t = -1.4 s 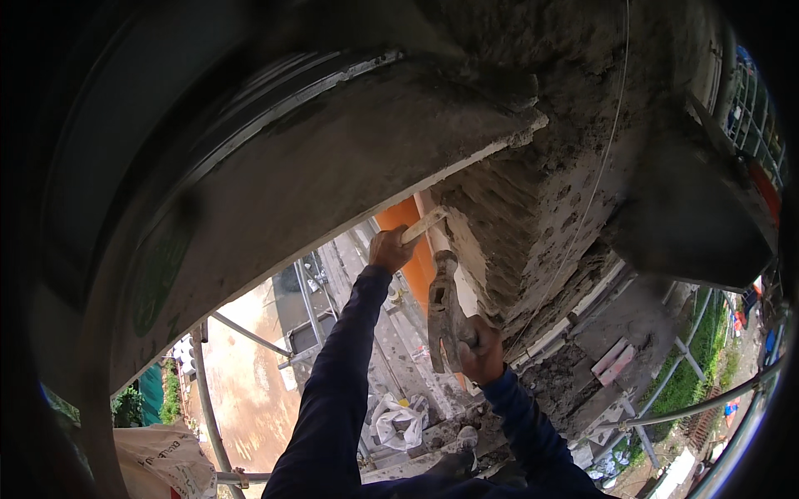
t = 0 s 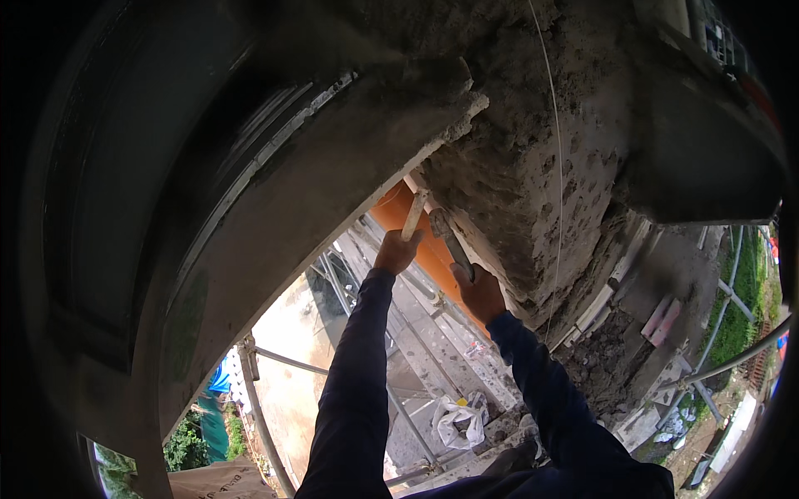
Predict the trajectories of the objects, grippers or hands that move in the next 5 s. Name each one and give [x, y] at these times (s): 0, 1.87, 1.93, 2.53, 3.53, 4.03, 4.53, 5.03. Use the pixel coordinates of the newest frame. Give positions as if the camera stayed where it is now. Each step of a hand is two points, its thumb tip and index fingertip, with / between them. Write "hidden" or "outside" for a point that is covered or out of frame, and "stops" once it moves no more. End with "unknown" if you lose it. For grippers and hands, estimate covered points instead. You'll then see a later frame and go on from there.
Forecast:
cement-crusted claw hammer: [454, 248] [448, 299] [445, 294] [422, 251] [452, 284] [408, 281] [461, 280] [582, 383]
pale stick-handled chisel: [413, 216] [410, 218] [409, 217] [418, 199] [410, 239] [412, 219] [413, 235] [452, 458]
left hand: [421, 229]/[412, 245] [417, 244]/[412, 254] [415, 239]/[413, 249] [417, 229]/[409, 232] [413, 262]/[406, 267] [421, 235]/[413, 251] [419, 251]/[409, 261] [455, 469]/[443, 469]
right hand: [449, 276]/[464, 283] [453, 334]/[471, 329] [449, 329]/[468, 321] [431, 289]/[454, 281] [454, 310]/[468, 311] [418, 314]/[444, 294] [463, 312]/[477, 305] [571, 400]/[582, 390]

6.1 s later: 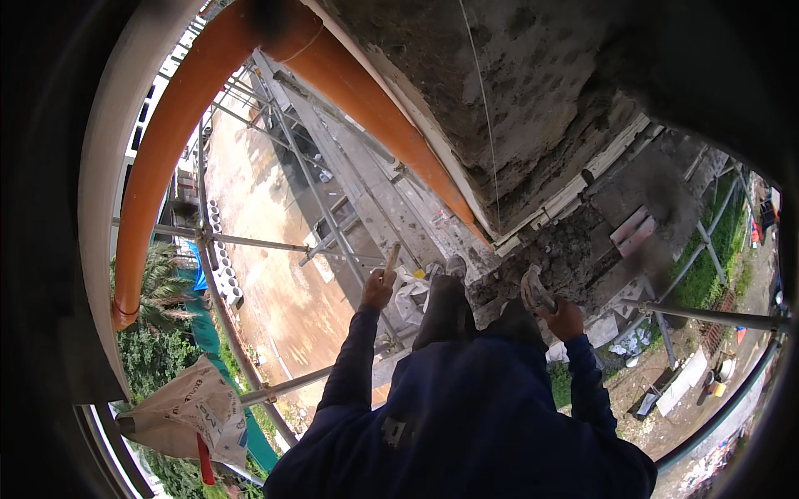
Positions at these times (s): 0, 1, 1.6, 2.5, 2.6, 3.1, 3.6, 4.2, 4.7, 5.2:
cement-crusted claw hammer: [538, 294] [409, 186] [379, 212] [388, 135] [393, 140] [418, 179] [375, 322] [457, 226] [440, 138] [447, 114]
pale stick-handled chisel: [392, 259] [363, 110] [367, 56] [361, 81] [368, 87] [388, 95] [396, 81] [415, 76] [417, 73] [396, 57]
left hand: [393, 274]/[388, 279] [350, 123]/[354, 112] [352, 75]/[350, 73] [347, 101]/[345, 99] [352, 109]/[350, 104] [367, 112]/[369, 101] [370, 103]/[362, 100] [393, 115]/[385, 109] [395, 111]/[397, 106] [388, 108]/[381, 107]
right hand: [539, 313]/[553, 304] [386, 194]/[407, 177] [352, 216]/[364, 171] [369, 148]/[371, 145] [373, 153]/[380, 151] [395, 193]/[405, 171] [358, 321]/[384, 267] [422, 233]/[433, 184] [429, 179]/[438, 158] [432, 146]/[435, 146]

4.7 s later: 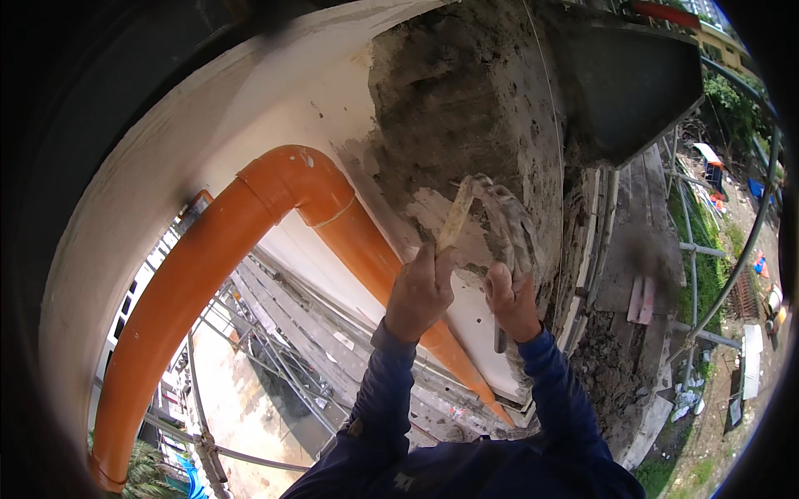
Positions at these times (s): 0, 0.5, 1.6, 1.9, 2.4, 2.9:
cement-crusted claw hammer: [506, 249] [495, 237] [601, 274] [478, 249] [577, 299] [616, 352]
pale stick-handled chisel: [456, 216] [438, 203] [440, 216] [418, 216] [490, 252] [490, 247]
left hand: [447, 256]/[444, 254] [443, 252]/[432, 257] [434, 255]/[431, 254] [418, 267]/[413, 265] [471, 287]/[461, 288] [476, 284]/[463, 282]
right hand: [517, 279]/[503, 277] [499, 263]/[489, 277] [599, 305]/[554, 279] [467, 268]/[473, 283] [566, 321]/[543, 309] [602, 377]/[575, 326]

